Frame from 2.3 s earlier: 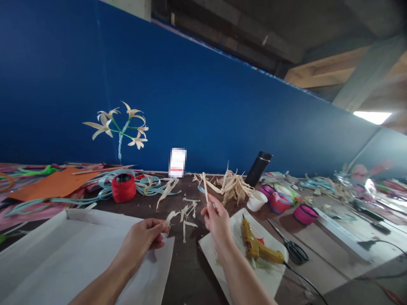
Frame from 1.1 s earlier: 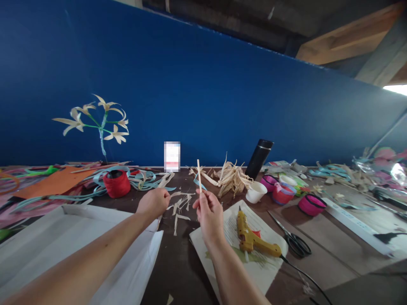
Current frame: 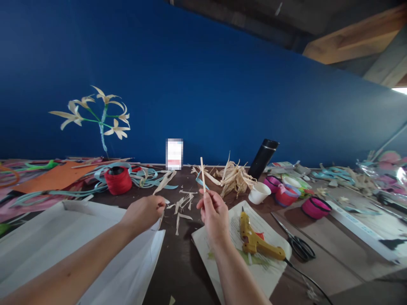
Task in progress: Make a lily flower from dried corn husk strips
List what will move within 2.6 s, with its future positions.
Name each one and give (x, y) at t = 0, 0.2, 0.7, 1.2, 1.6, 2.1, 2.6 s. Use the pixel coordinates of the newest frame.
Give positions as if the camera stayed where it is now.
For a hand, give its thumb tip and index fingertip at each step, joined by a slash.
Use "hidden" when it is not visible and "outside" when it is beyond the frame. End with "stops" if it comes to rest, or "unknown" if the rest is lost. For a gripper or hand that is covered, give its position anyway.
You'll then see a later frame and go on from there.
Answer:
thin wooden stick: (203, 175) (202, 174) (202, 175) (201, 175) (200, 180) (197, 185) (206, 181)
small corn husk petal: hidden hidden hidden hidden (177, 202) (181, 209) (163, 186)
left hand: (162, 208)/(163, 211) (155, 211)/(157, 217) (172, 206)/(171, 210) (176, 205)/(174, 209) (178, 205)/(175, 206) (178, 213)/(183, 206) (163, 190)/(162, 194)
right hand: (206, 192)/(201, 191) (206, 193)/(200, 191) (205, 193)/(200, 191) (206, 193)/(199, 191) (197, 197)/(192, 199) (188, 202)/(185, 210) (196, 197)/(192, 198)

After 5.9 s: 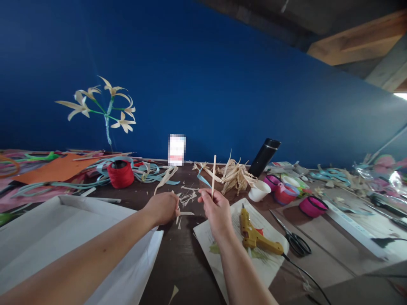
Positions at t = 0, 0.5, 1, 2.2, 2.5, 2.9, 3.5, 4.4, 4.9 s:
thin wooden stick: hidden hidden (195, 186) (199, 183) (197, 184) (199, 183) (168, 195) (193, 179) (166, 197)
small corn husk petal: hidden hidden (184, 206) (182, 205) (181, 206) (182, 204) (172, 203) stops
left hand: (177, 212)/(176, 213) (175, 213)/(176, 215) (182, 213)/(182, 207) (182, 208)/(182, 209) (181, 206)/(180, 212) (179, 206)/(180, 207) (172, 202)/(174, 205) (171, 204)/(170, 209) (171, 204)/(170, 209)

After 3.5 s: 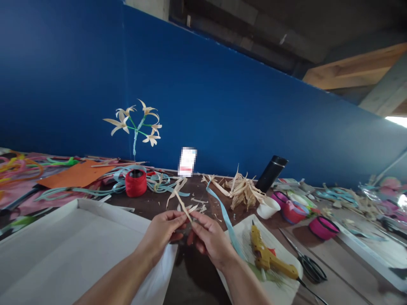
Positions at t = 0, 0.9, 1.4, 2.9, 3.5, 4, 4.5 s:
thin wooden stick: (183, 207) (207, 192) (182, 209) (182, 212) (206, 196) (205, 205) (204, 207)
small corn husk petal: (188, 215) (186, 218) (185, 216) (184, 215) (178, 219) (180, 209) hidden
left hand: (189, 215)/(189, 218) (188, 216)/(186, 222) (187, 217)/(185, 222) (186, 217)/(185, 221) (180, 213)/(180, 219) (176, 212)/(178, 214) (179, 213)/(182, 214)
right hand: (193, 222)/(187, 211) (210, 213)/(208, 196) (193, 223)/(186, 212) (188, 222)/(183, 213) (211, 207)/(208, 204) (211, 220)/(211, 227) (210, 223)/(209, 228)

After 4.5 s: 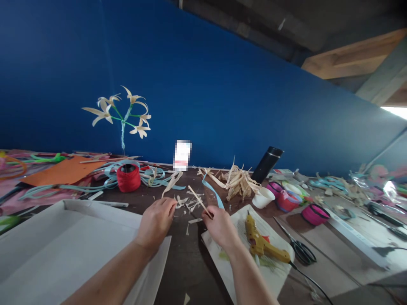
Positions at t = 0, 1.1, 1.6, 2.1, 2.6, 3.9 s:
thin wooden stick: (199, 200) (197, 196) (195, 190) (181, 200) (184, 196) (175, 204)
small corn husk petal: hidden (187, 210) (182, 207) (185, 210) (186, 209) (179, 212)
left hand: (174, 207)/(177, 207) (188, 215)/(189, 215) (185, 210)/(182, 212) (186, 211)/(184, 215) (186, 211)/(184, 214) (183, 210)/(179, 217)
right hand: (206, 215)/(204, 220) (191, 215)/(195, 217) (199, 204)/(192, 206) (191, 212)/(185, 205) (193, 210)/(188, 204) (186, 216)/(180, 207)

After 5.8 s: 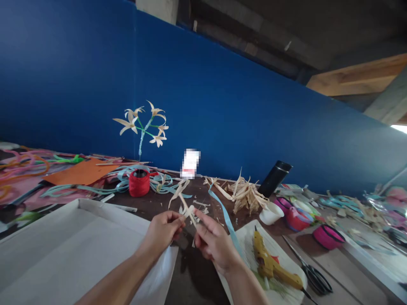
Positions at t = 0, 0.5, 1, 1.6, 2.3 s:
thin wooden stick: (188, 212) (212, 198) (209, 199) (208, 200) (206, 201)
small corn husk petal: (188, 213) (169, 200) (177, 205) hidden hidden
left hand: (186, 215)/(183, 222) (170, 202)/(169, 204) (172, 209)/(172, 211) (179, 209)/(177, 214) (176, 210)/(178, 209)
right hand: (198, 222)/(195, 209) (214, 211)/(213, 201) (212, 212)/(208, 206) (213, 213)/(207, 209) (210, 214)/(206, 211)

